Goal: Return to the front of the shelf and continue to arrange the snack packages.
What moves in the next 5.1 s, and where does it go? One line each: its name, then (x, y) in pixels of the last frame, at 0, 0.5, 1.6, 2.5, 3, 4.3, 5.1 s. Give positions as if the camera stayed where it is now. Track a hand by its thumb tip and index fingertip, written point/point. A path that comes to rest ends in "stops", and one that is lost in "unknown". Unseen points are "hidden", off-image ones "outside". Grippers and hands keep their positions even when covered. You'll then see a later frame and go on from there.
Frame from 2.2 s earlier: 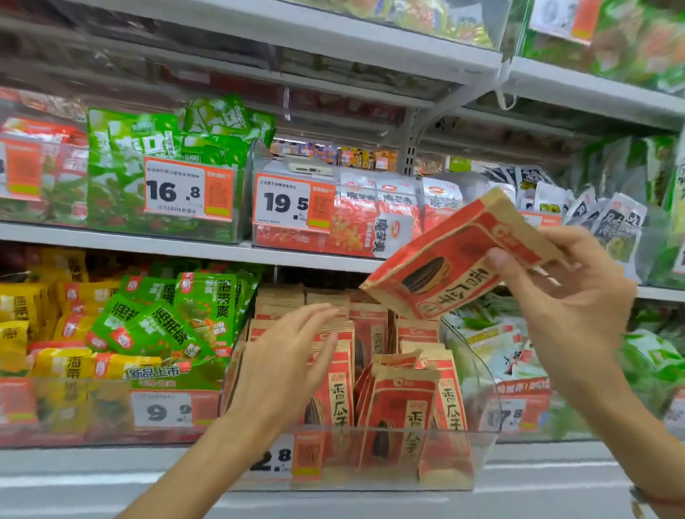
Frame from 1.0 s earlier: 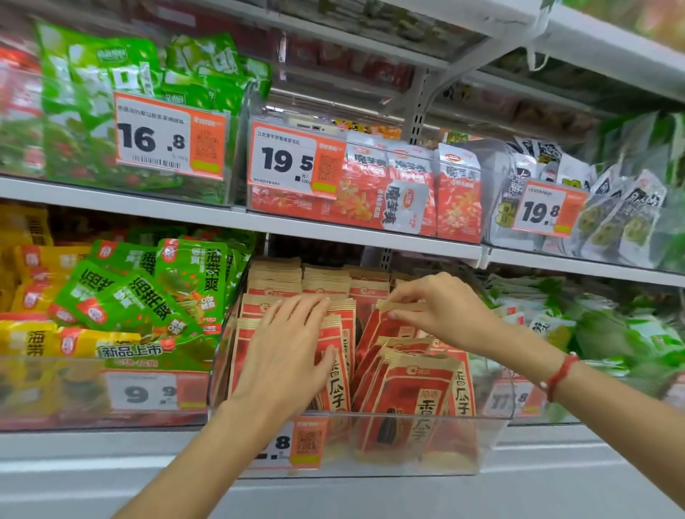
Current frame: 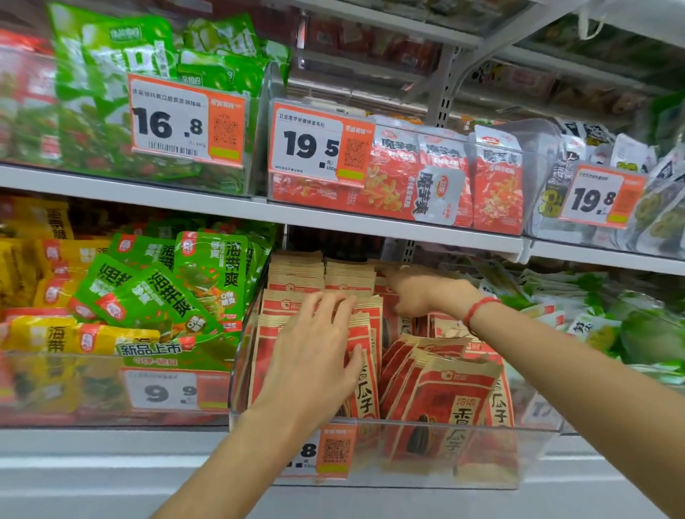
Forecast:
red and tan sunflower seed packets: (390, 300) (415, 319) outside outside outside hidden outside
left hand: (369, 331)/(362, 279) (363, 336)/(356, 284) (342, 481)/(323, 431) (344, 512)/(340, 423) (330, 426)/(290, 379) outside/(345, 424) (369, 448)/(294, 390)
right hand: (391, 308)/(382, 288) (415, 287)/(403, 282) (397, 407)/(383, 387) (356, 495)/(336, 441) outside/(325, 410) (409, 492)/(374, 416) outside/(342, 418)

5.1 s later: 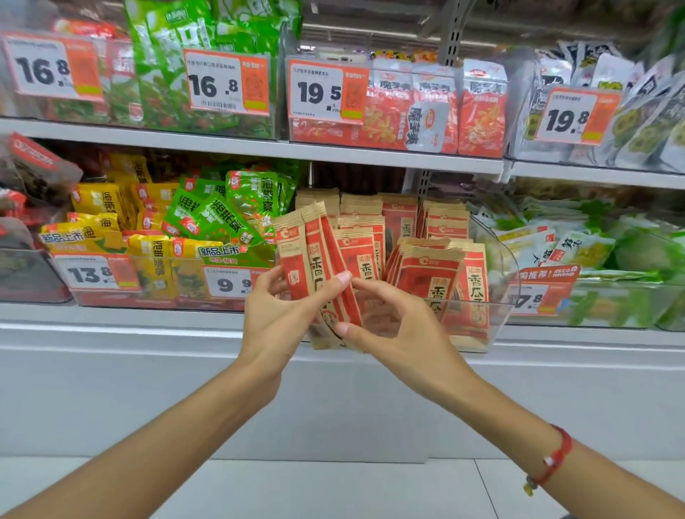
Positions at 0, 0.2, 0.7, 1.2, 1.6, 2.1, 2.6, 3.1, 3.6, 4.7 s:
red and tan sunflower seed packets: (318, 273) (332, 270) (345, 276) (312, 290) (337, 273) (311, 286) (356, 272) (438, 184) (418, 216) (398, 245)
left hand: (354, 275)/(313, 260) (350, 278)/(331, 265) (343, 280)/(335, 263) (326, 273)/(328, 281) (331, 284)/(335, 270) (306, 298)/(313, 274) (344, 273)/(353, 234) (363, 243)/(354, 196) (368, 245)/(363, 203) (371, 241)/(363, 197)
right hand: (336, 320)/(342, 271) (368, 293)/(366, 264) (366, 301)/(363, 270) (336, 320)/(333, 280) (339, 333)/(376, 255) (359, 297)/(348, 277) (368, 276)/(351, 251) (457, 183)/(448, 173) (418, 200)/(408, 200) (396, 230)/(388, 227)

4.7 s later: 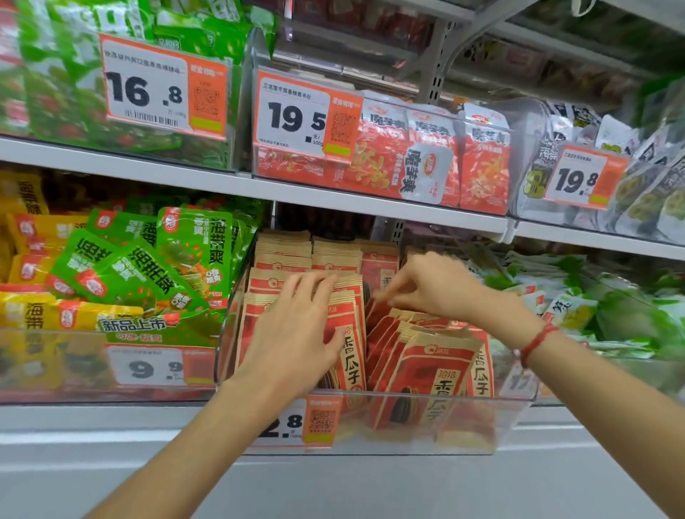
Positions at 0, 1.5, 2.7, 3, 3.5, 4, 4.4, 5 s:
red and tan sunflower seed packets: (378, 268) (400, 286) (325, 465) (313, 485) (316, 517) (302, 428) (296, 419) (286, 417)
left hand: (356, 312)/(347, 254) (353, 315)/(341, 258) (323, 438)/(281, 374) (399, 508)/(305, 381) outside/(336, 433) (341, 461)/(285, 351) (318, 430)/(292, 369) (280, 402)/(262, 396)
right hand: (384, 293)/(372, 287) (411, 253)/(403, 245) (361, 394)/(356, 385) (342, 403)/(349, 403) (352, 435)/(314, 411) (334, 435)/(309, 392) (345, 438)/(326, 409) outside/(317, 368)

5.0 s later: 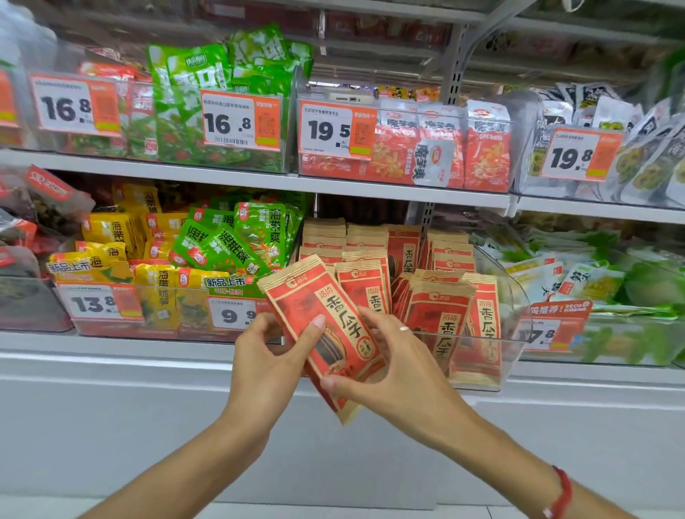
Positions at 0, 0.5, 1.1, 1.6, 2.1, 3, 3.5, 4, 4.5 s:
red and tan sunflower seed packets: (326, 332) (338, 308) (329, 333) (355, 324) (343, 302) (329, 287) (379, 287) (478, 166) (411, 247)
left hand: (322, 319)/(311, 317) (322, 309)/(324, 296) (348, 338)/(322, 299) (385, 334)/(339, 284) (359, 307)/(345, 294) (329, 293)/(335, 280) (356, 302)/(350, 252) (365, 239)/(364, 207) (365, 259)/(368, 225)
right hand: (318, 378)/(346, 299) (330, 354)/(358, 290) (363, 309)/(338, 299) (382, 291)/(367, 289) (356, 331)/(362, 284) (342, 375)/(341, 304) (387, 302)/(422, 241) (500, 196)/(521, 185) (430, 246)/(435, 244)

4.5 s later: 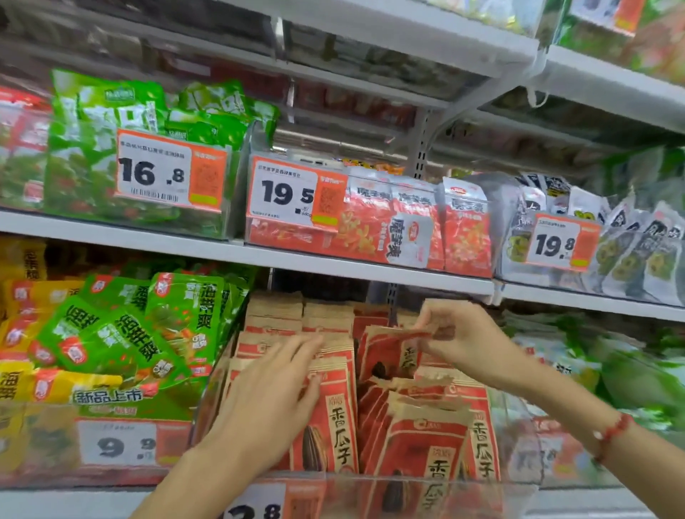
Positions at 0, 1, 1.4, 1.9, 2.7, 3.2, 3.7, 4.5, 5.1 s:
red and tan sunflower seed packets: (392, 353) (376, 370) (372, 375) hidden hidden hidden hidden hidden hidden
red and tan sunflower seed packets: (370, 318) (370, 318) (369, 334) (380, 343) (319, 506) (320, 491) (283, 487) outside (232, 515)
left hand: (327, 360)/(332, 313) (332, 373)/(331, 317) (332, 371)/(332, 316) (333, 374)/(331, 325) (305, 483)/(301, 459) (295, 465)/(303, 443) (258, 475)/(260, 457) outside/(320, 454) (306, 497)/(253, 430)
right hand: (409, 342)/(417, 341) (378, 345)/(366, 342) (370, 333)/(361, 314) (385, 324)/(379, 323) (370, 438)/(387, 352) (349, 439)/(356, 411) outside/(313, 453) (340, 488)/(322, 471) outside/(274, 468)

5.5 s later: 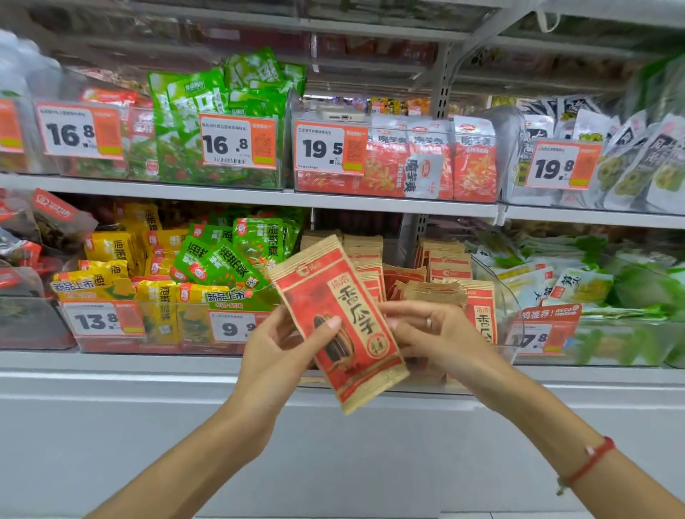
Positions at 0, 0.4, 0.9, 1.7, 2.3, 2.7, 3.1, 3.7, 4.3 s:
red and tan sunflower seed packets: (338, 323) (336, 308) (353, 355) (342, 303) (358, 302) (419, 305) (489, 194) (400, 255) (398, 267)
left hand: (338, 322)/(327, 307) (317, 288)/(326, 287) (370, 355)/(346, 306) (322, 308)/(309, 299) (332, 307)/(336, 290) (389, 295)/(400, 277) (366, 278)/(356, 253) (370, 288)/(369, 244) (375, 290)/(369, 242)
right hand: (381, 318)/(369, 300) (336, 362)/(354, 293) (369, 305)/(356, 295) (363, 322)/(372, 290) (363, 341)/(340, 308) (418, 281)/(415, 246) (508, 193)/(513, 169) (406, 245)/(393, 243) (393, 261)/(381, 264)

